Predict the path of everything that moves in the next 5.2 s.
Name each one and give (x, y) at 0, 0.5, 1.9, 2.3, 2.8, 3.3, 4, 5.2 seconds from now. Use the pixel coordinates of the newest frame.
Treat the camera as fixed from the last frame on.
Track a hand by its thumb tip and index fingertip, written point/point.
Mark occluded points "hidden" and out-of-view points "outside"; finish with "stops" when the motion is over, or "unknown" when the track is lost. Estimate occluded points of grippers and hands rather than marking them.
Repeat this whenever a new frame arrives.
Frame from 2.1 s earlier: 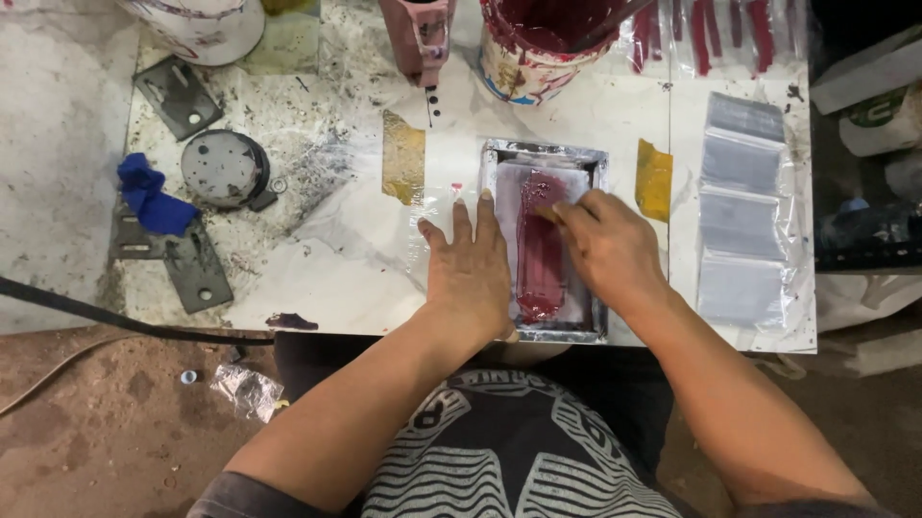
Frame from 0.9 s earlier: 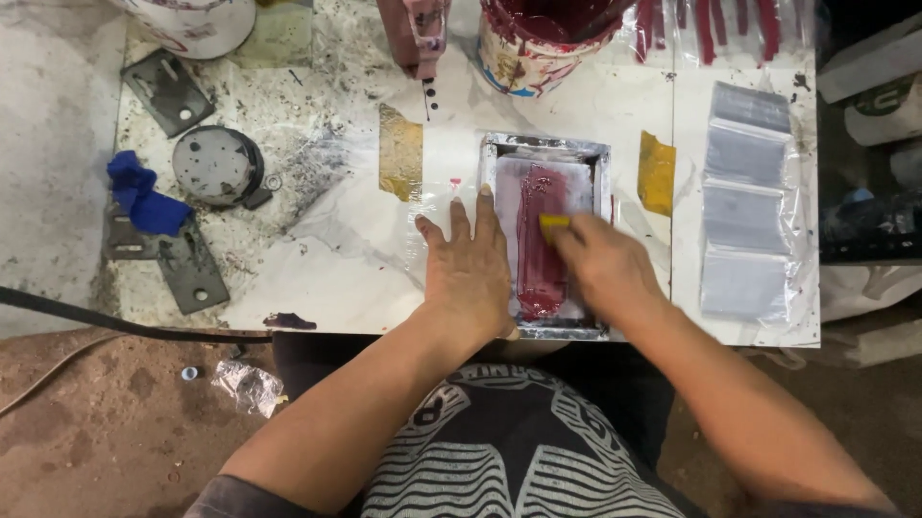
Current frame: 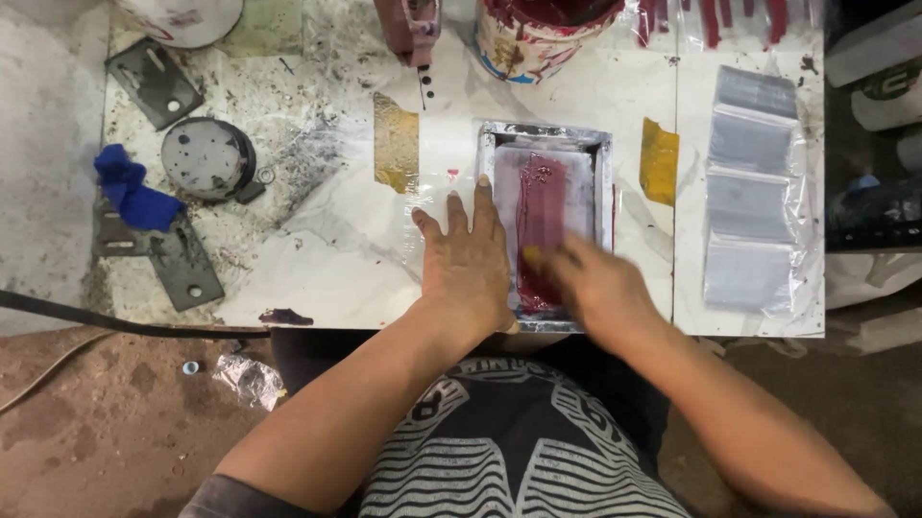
small yellow squeegee: (534, 256) (557, 244) (552, 182) (543, 238) (543, 304) (555, 174) (543, 291) (543, 296)
right hand: (545, 271)/(537, 260) (566, 251)/(566, 237) (564, 192)/(565, 180) (558, 261)/(553, 250) (563, 319)/(560, 318) (567, 187)/(568, 171) (561, 310)/(554, 299) (553, 322)/(547, 312)

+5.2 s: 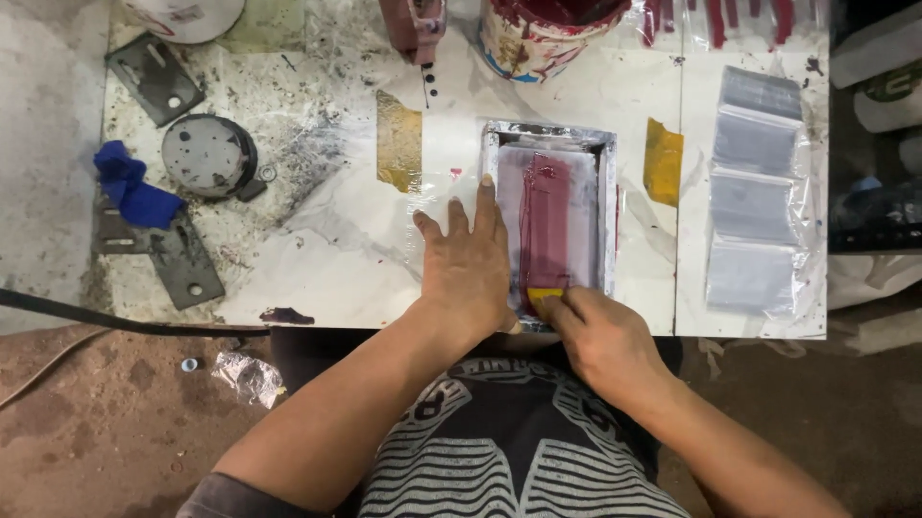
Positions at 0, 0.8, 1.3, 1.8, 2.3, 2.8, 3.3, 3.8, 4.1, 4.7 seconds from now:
small yellow squeegee: (545, 296) (550, 319) (550, 319) (550, 319) (551, 308) (544, 172) (536, 300) (543, 318) (553, 323) (553, 323)
left hand: (507, 330)/(492, 215) (492, 245)/(491, 207) (479, 238)/(462, 221) (510, 241)/(490, 193) (518, 311)/(495, 228) (508, 333)/(494, 227) (507, 336)/(495, 229) (514, 330)/(497, 222) (489, 248)/(479, 211) (493, 236)/(473, 228)
right hand: (555, 322)/(549, 313) (589, 326)/(606, 290) (665, 280)/(671, 268) (600, 330)/(611, 292) (564, 313)/(560, 307) (558, 176)/(562, 176) (561, 315)/(559, 310) (547, 347)/(552, 312) (674, 260)/(673, 244) (673, 270)/(662, 252)

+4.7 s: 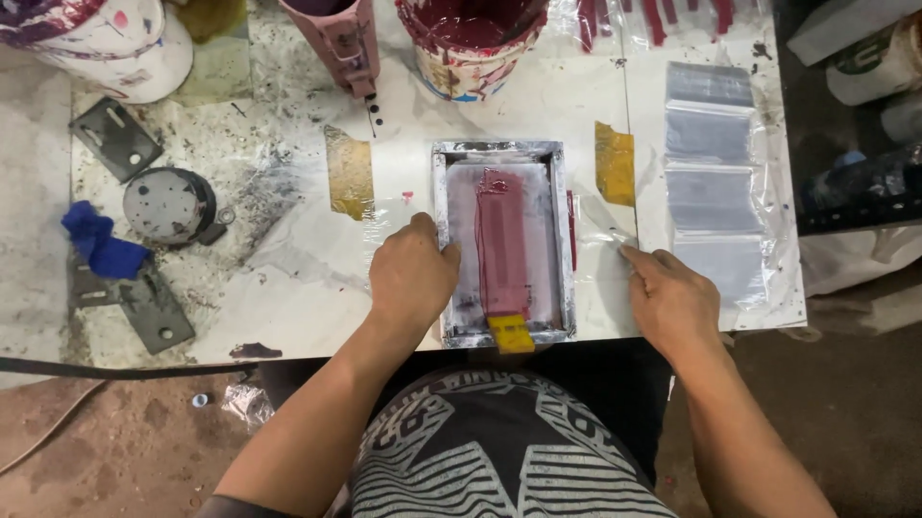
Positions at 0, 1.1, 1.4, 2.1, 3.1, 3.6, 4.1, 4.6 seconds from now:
metal screen-printing frame with red ink: (501, 243) (506, 242) (502, 236) (403, 243) (421, 249) (425, 250) (430, 246) (431, 245)
left hand: (449, 253)/(430, 248) (441, 249)/(428, 248) (432, 244)/(420, 242) (338, 259)/(319, 253) (358, 257)/(346, 256) (357, 262)/(349, 260) (365, 256)/(350, 246) (365, 255)/(353, 247)

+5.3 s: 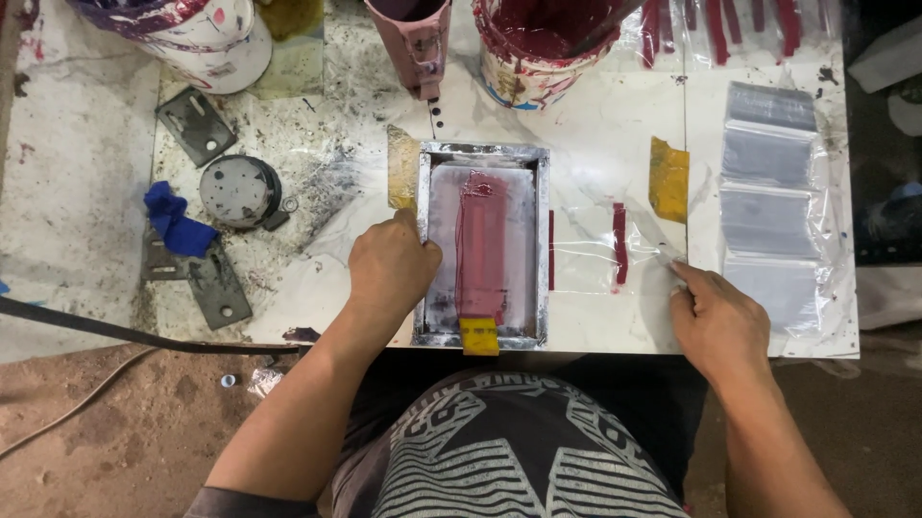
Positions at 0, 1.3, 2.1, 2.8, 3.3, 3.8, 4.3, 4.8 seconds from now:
small yellow squeegee: (480, 337) (480, 337) (459, 331) (474, 180) (463, 189) (461, 319) (481, 240) (463, 200)
left hand: (418, 250)/(407, 240) (420, 252)/(408, 219) (434, 309)/(418, 253) (444, 343)/(420, 253) (441, 348)/(420, 259) stops
right hand: (685, 290)/(676, 263) (677, 291)/(669, 261) (477, 329)/(481, 314) (495, 181)/(491, 168) (484, 198)/(485, 192) (501, 332)/(500, 338) (498, 245)/(501, 229) (485, 211)/(487, 203)

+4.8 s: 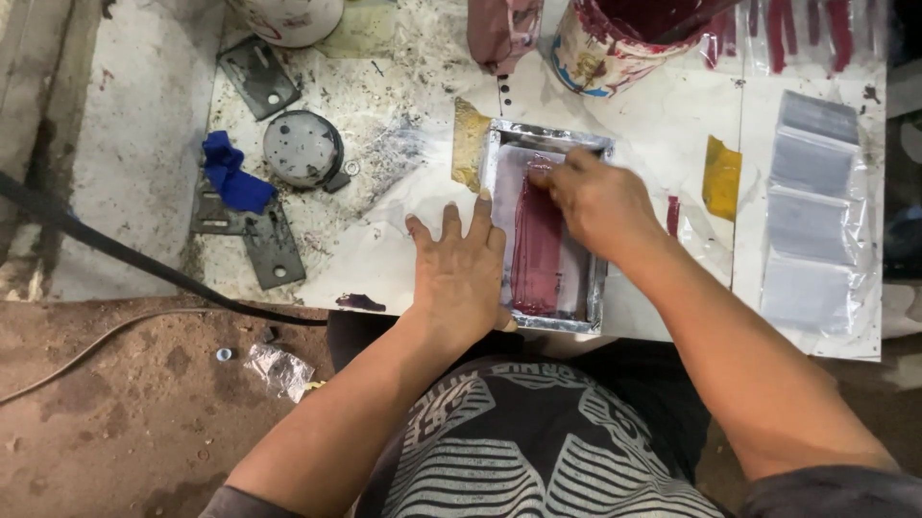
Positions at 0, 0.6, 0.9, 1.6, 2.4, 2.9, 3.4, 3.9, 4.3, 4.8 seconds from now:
small yellow squeegee: (540, 178) (549, 185) (545, 162) (531, 275) (540, 163) (531, 163) (526, 286) (527, 272) (544, 149) (538, 193)
right hand: (550, 193)/(551, 186) (564, 201)/(562, 186) (556, 173)/(554, 164) (553, 300)/(543, 301) (550, 178)/(549, 166) (553, 169)/(551, 178) (542, 305)/(539, 310) (550, 288)/(544, 295) (563, 155)/(565, 153) (550, 204)/(552, 203)

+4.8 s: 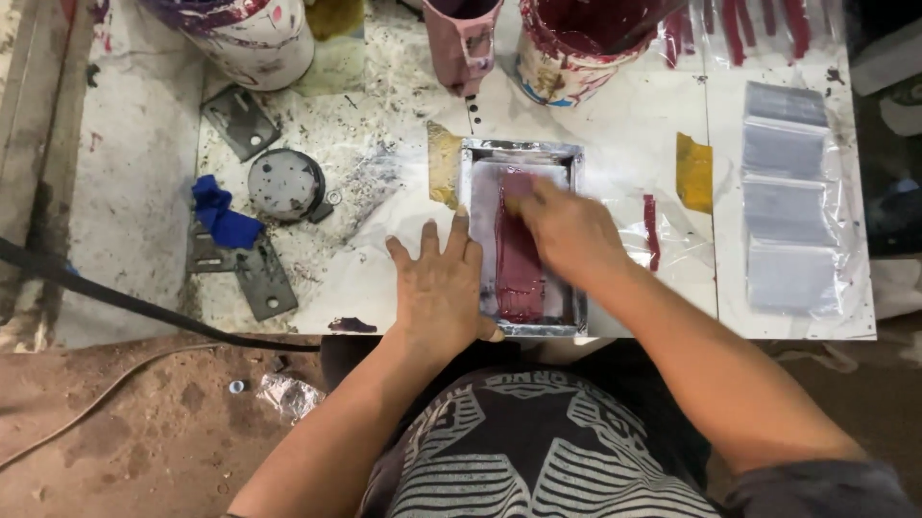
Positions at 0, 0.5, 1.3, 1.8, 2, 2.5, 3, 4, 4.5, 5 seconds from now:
metal screen-printing frame with red ink: (521, 237) (521, 237) (521, 237) (521, 237) (521, 237) (521, 237) (521, 237) (519, 237) (393, 208) (312, 213)
small yellow squeegee: (514, 206) (519, 270) (516, 251) (522, 304) (523, 305) (522, 317) stops
left hand: (492, 335)/(468, 251) (492, 334)/(468, 255) (493, 335)/(469, 255) (490, 334)/(470, 255) (490, 332)/(470, 254) (493, 331)/(472, 251) (470, 266)/(463, 250) (461, 241)/(447, 254) (329, 223)/(317, 247) (235, 229)/(227, 232)
right hand: (525, 216)/(527, 215) (541, 278)/(534, 266) (534, 273)/(530, 269) (537, 327)/(528, 322) (531, 327)/(527, 323) (521, 356)/(527, 325) (687, 292)/(691, 272) (701, 280)/(691, 256) stops

